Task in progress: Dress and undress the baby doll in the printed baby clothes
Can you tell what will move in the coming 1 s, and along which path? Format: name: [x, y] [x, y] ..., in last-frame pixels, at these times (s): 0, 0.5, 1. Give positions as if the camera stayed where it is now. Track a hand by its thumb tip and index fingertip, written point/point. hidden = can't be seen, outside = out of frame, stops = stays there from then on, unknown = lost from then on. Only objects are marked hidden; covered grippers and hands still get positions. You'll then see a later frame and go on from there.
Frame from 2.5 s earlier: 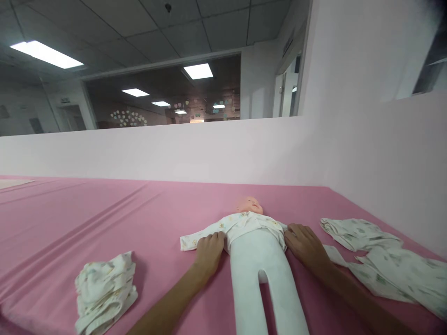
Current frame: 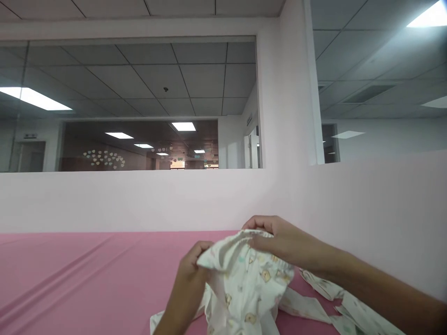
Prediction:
white printed baby pants: [246, 284] [235, 281] [239, 302]
left hand: [216, 258]/[217, 245] [228, 217]/[231, 229] [227, 230]/[229, 232]
right hand: [248, 241]/[244, 244] [252, 243]/[251, 248] [237, 257]/[239, 259]

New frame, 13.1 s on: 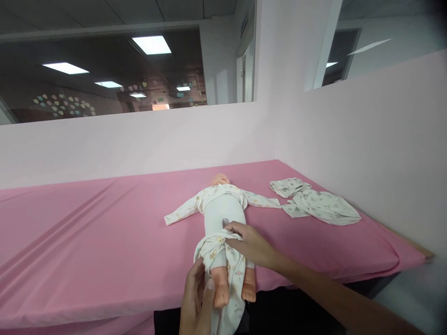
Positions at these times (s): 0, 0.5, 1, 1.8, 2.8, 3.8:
white printed baby pants: [223, 259] [232, 286] [236, 288] [243, 255] [243, 247] [244, 251]
left hand: [208, 275]/[202, 261] [237, 255]/[237, 232] [233, 248]/[233, 248] [219, 218]/[217, 222] [236, 228]/[237, 236] [234, 223]/[235, 222]
right hand: [228, 239]/[225, 241] [248, 325]/[250, 313] [253, 309]/[248, 317] [276, 246]/[285, 257] [268, 203]/[277, 209] [231, 219]/[235, 230]

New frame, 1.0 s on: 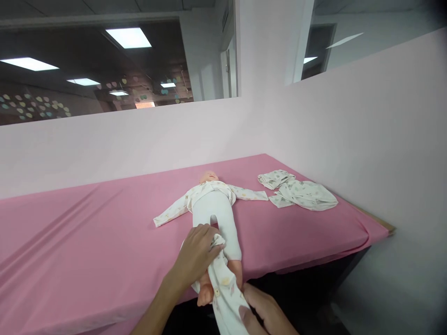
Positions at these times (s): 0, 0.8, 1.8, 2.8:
white printed baby pants: [223, 282] [230, 250] [231, 242] [230, 246]
left hand: [221, 244]/[221, 244] [205, 217]/[205, 220] [222, 225]/[224, 232] [219, 220]/[221, 218]
right hand: [239, 300]/[235, 307] [262, 237]/[270, 247] [254, 197]/[262, 202] [217, 216]/[222, 226]

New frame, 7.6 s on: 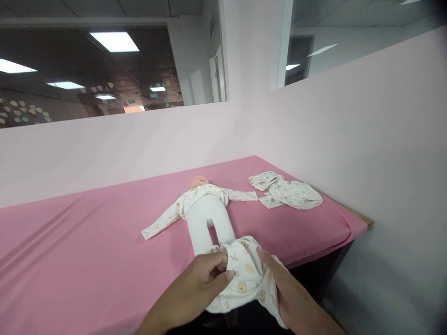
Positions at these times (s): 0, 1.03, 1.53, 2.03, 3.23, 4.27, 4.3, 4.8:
white printed baby pants: [243, 276] [231, 296] [235, 294] [241, 286] [253, 266] [240, 258] [240, 258] [250, 261]
left hand: [233, 269]/[222, 285] [227, 257]/[242, 252] unknown
right hand: [254, 249]/[238, 249] [237, 266]/[239, 283] [251, 266]/[245, 278] [259, 258]/[248, 250] [250, 249]/[249, 252] [256, 249]/[240, 247] [257, 250]/[241, 248] [247, 263]/[251, 265]

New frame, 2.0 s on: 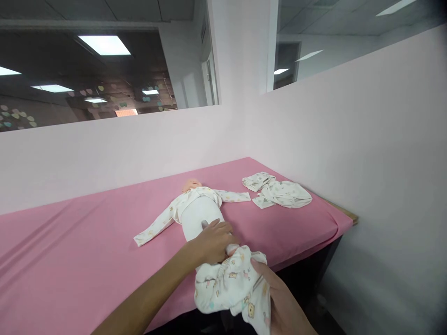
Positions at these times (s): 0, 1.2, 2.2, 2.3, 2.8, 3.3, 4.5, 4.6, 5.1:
white printed baby pants: [233, 287] [245, 266] [232, 259] [232, 259] [242, 262] [234, 254] [221, 266] [221, 266] [221, 270]
left hand: [226, 252]/[234, 252] [234, 270]/[243, 276] [235, 280]/[242, 264] [234, 280]/[242, 264] [229, 265]/[238, 268] [222, 256]/[230, 257] [200, 285]/[203, 275] [201, 293]/[202, 281] [203, 292]/[199, 293]
right hand: [249, 258]/[239, 250] [241, 249]/[240, 252] [247, 249]/[233, 248] [248, 250]/[233, 249] [239, 264]/[243, 265] [248, 280]/[236, 264] [228, 233]/[227, 239] [227, 234]/[229, 241] [242, 254]/[239, 251]

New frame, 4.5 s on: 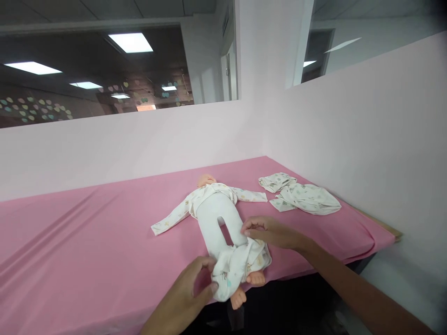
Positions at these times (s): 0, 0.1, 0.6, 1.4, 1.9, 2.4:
white printed baby pants: [239, 265] [238, 264] [238, 269] [230, 256] [230, 260] [228, 259]
left hand: [217, 281]/[220, 271] [218, 289]/[218, 277] [220, 288]/[215, 288] [205, 232]/[200, 237] [211, 229]/[209, 233] [207, 238]/[200, 244]
right hand: [246, 232]/[244, 237] [246, 233]/[247, 241] [260, 255]/[257, 252] [246, 230]/[244, 235] [213, 234]/[214, 241] [231, 232]/[237, 235]

